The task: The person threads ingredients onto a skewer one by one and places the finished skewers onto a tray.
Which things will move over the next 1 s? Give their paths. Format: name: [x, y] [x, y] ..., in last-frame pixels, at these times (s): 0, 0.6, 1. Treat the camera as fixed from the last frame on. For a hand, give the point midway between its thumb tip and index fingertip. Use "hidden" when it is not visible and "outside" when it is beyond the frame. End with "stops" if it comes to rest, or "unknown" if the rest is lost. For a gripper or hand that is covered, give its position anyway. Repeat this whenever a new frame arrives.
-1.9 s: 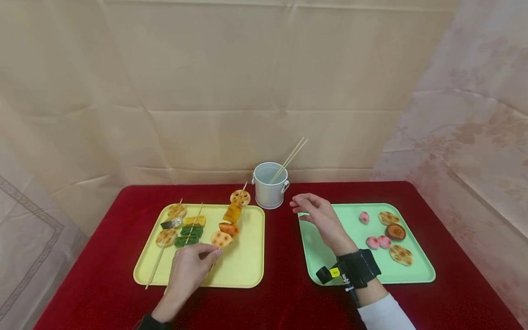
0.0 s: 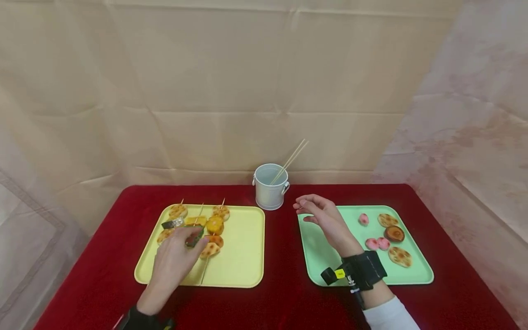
left hand: [207, 234] [249, 207] [250, 211]
right hand: [299, 200] [307, 186] [305, 163]

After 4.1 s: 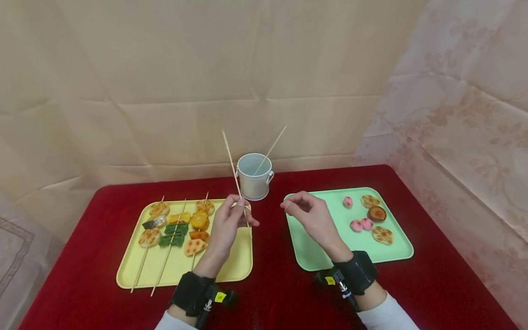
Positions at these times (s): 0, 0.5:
left hand: [247, 203] [230, 207]
right hand: [285, 203] [336, 186]

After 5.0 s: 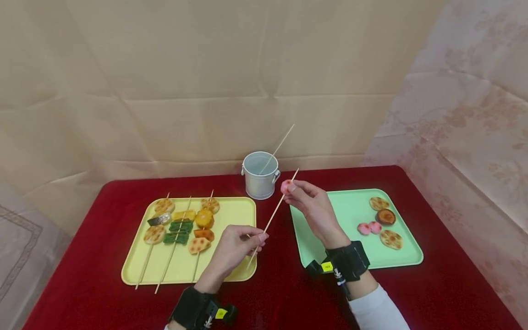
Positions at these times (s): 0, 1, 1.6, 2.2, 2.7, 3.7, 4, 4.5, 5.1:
bamboo skewer: [272, 218] [263, 210] stops
pink meatball: [287, 187] [262, 209] [258, 215] stops
pink meatball: [364, 229] [364, 229] [364, 229] [364, 229] hidden hidden [364, 225] [362, 225] [350, 212]
left hand: [269, 236] [260, 228] stops
right hand: [288, 185] [261, 207] [260, 208] [282, 195] [315, 196] [357, 222] [357, 226] [359, 229] [344, 213]

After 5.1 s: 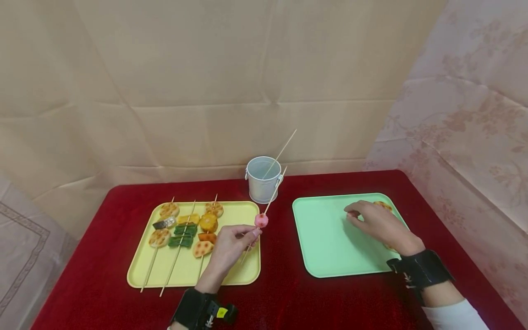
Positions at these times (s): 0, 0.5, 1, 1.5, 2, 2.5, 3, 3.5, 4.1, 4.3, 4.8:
bamboo skewer: [266, 212] [265, 211] [264, 211] [265, 213] [267, 216] [272, 221] [272, 221] [272, 221] [271, 219] stops
pink meatball: [352, 214] [324, 200] [302, 192] [297, 194] [297, 192] [308, 182] [308, 181] [304, 184] [287, 195] [284, 198] [276, 206]
right hand: [347, 216] [320, 197] [303, 187] [296, 190] [296, 188] [310, 179] [310, 178] [306, 181] [289, 191] [285, 194] [277, 203]

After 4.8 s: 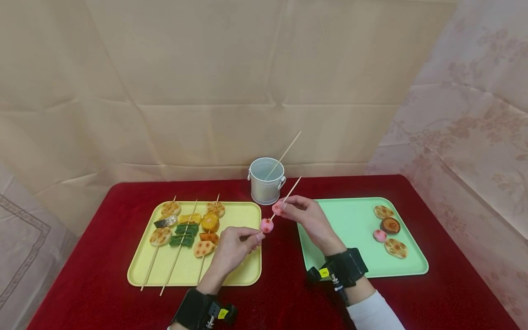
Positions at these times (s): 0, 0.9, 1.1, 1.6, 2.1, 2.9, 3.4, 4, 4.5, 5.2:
pink meatball: [380, 236] [380, 236] [380, 236] [380, 236] hidden hidden [376, 232] [356, 216] [323, 199] [309, 190]
right hand: [279, 204] [282, 201] [287, 197] [317, 185] [351, 202] [371, 229] [375, 234] [350, 214] [320, 196] [310, 186]

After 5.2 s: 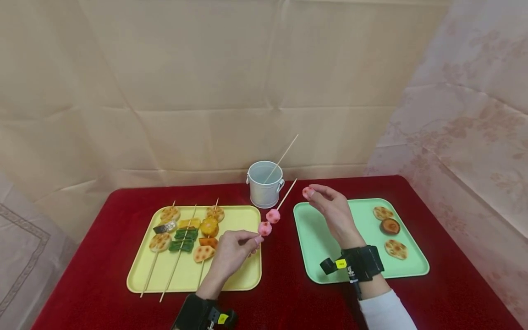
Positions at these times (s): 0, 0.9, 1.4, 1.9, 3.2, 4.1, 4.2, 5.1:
bamboo skewer: [270, 222] [276, 228] [277, 228] [277, 227] [275, 225] [258, 221] [253, 222] [226, 245]
pink meatball: [265, 228] [268, 236] [268, 237] [269, 236] [267, 234] [252, 228] [248, 230] [226, 246]
pink meatball: [273, 216] [278, 225] [279, 226] [279, 225] [277, 222] [261, 216] [256, 217] [229, 234]
pink meatball: [308, 192] [313, 190] [313, 190] [307, 193] [285, 211] [268, 204] [263, 205] [232, 223]
left hand: [263, 239] [265, 246] [265, 248] [266, 246] [264, 244] [248, 241] [244, 242] [223, 263]
right hand: [309, 188] [314, 186] [315, 186] [308, 190] [287, 204] [304, 193] stops

